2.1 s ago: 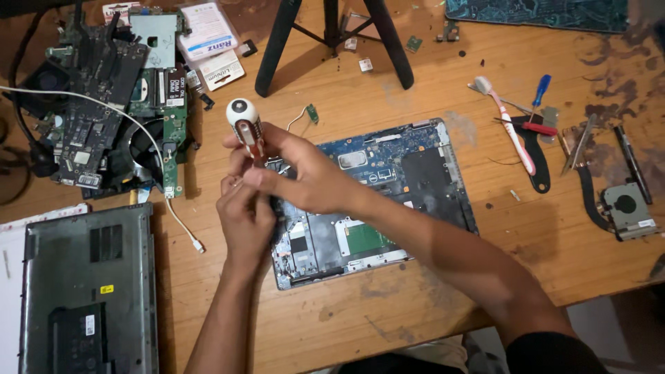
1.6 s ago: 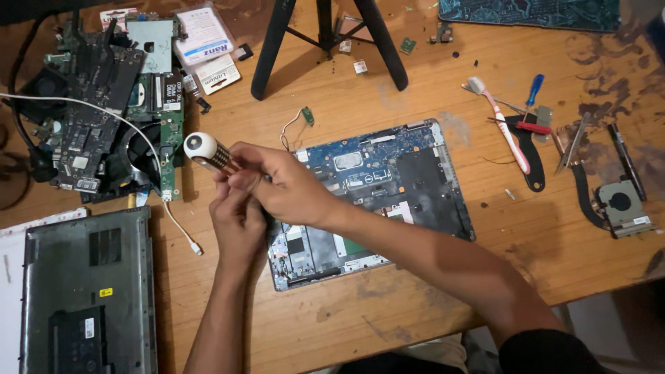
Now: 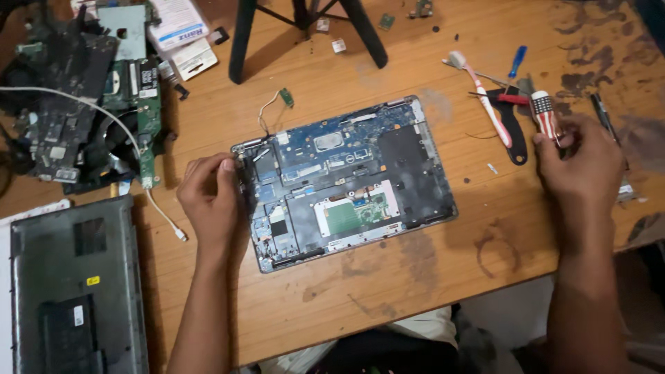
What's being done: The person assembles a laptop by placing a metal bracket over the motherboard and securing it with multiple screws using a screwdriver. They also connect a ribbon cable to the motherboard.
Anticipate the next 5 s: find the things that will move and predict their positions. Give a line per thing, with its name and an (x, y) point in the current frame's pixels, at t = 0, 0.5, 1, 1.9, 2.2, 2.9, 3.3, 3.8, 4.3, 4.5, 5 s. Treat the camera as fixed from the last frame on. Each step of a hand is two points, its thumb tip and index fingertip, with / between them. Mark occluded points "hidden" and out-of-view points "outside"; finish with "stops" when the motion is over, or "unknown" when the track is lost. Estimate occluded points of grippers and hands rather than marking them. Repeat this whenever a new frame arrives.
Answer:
small green circuit board with white cable: (286, 98) (286, 98) (286, 98) (241, 97) (237, 108) (245, 105) (281, 99) (278, 101) (277, 115) (286, 113) (285, 104)
left hand: (229, 163)/(234, 159) (240, 146)/(238, 140) (267, 138)/(264, 133) (256, 144)/(254, 142) (257, 150)/(252, 148) (260, 147)/(258, 142) (259, 153)/(260, 145) (261, 155)/(261, 144) (259, 157)/(263, 141) (260, 155)/(263, 140) (261, 155)/(256, 144)
right hand: (540, 140)/(560, 133) (539, 128)/(555, 120) (371, 148)/(379, 134) (275, 138)/(277, 132) (282, 141)/(281, 135) (277, 140)/(277, 137) (278, 138)/(277, 137) (276, 141)/(278, 140) (269, 147)/(274, 145) (267, 144)/(274, 145) (278, 148)/(272, 139)

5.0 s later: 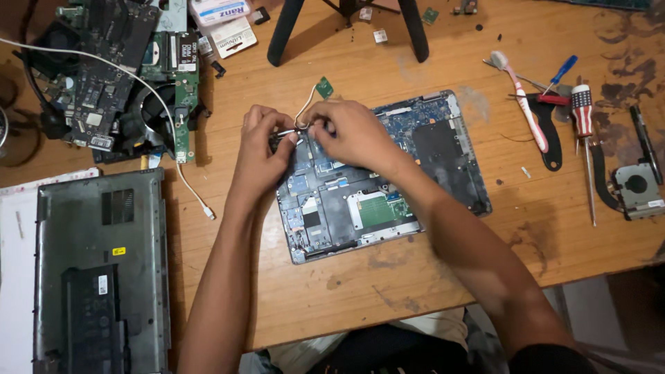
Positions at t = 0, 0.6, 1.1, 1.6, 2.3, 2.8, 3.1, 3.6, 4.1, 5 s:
small green circuit board with white cable: (324, 88) (329, 92) (333, 96) (333, 102) (326, 101) (264, 103) (254, 131) (262, 145) stops
left hand: (294, 138)/(290, 127) (294, 139)/(292, 129) (293, 139)/(287, 122) (290, 138)/(283, 120) (297, 138)/(297, 129) (290, 137)/(286, 134) (288, 137)/(286, 134) (283, 136)/(276, 134) (282, 143)/(279, 140) (282, 142)/(277, 140)
right hand: (313, 132)/(308, 123) (312, 126)/(309, 124) (305, 134)/(310, 128) (298, 132)/(305, 132) (301, 158)/(305, 138) (315, 144)/(313, 141) (311, 143)/(303, 136) (310, 153)/(296, 140) (299, 136)/(302, 133) (299, 130)/(300, 128)

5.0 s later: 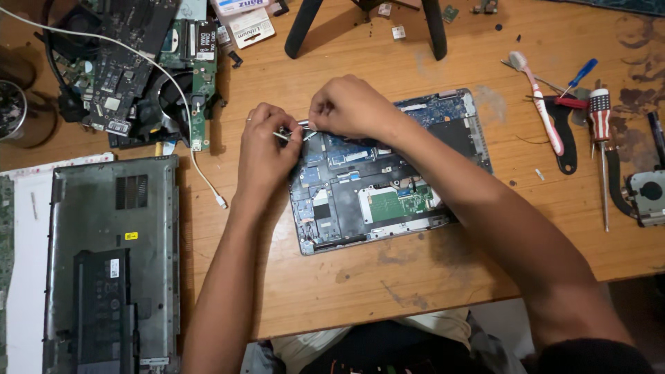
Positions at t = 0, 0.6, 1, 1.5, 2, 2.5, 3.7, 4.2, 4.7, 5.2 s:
small green circuit board with white cable: (281, 136) (281, 145) (277, 146) (278, 144) (284, 155) (289, 156) (279, 148) (278, 149) (275, 148) (265, 137)
left hand: (299, 132)/(294, 130) (298, 133)/(297, 126) (298, 137)/(299, 130) (298, 137)/(296, 130) (297, 138)/(300, 130) (299, 139)/(301, 131) (294, 146)/(292, 139) (287, 154)/(294, 141) (284, 152)/(291, 141) (288, 141)/(289, 135)
right hand: (317, 122)/(317, 119) (314, 123)/(314, 120) (316, 128)/(315, 125) (316, 120)/(315, 118) (311, 123)/(314, 118) (312, 125)/(314, 119) (306, 126)/(318, 121) (303, 130)/(311, 118) (306, 125)/(312, 118) (300, 141)/(307, 126)

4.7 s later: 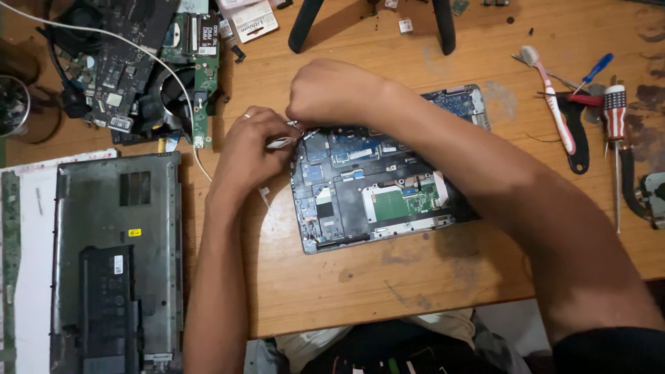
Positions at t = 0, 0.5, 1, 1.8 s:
small green circuit board with white cable: (277, 143) (267, 132) (265, 129) (273, 128)
left hand: (286, 148)/(294, 136) (291, 136)/(292, 131) (293, 137)/(292, 130) (296, 137)/(295, 137)
right hand: (309, 119)/(315, 113) (302, 137)/(309, 121) (303, 137)/(311, 120) (302, 127)/(309, 121)

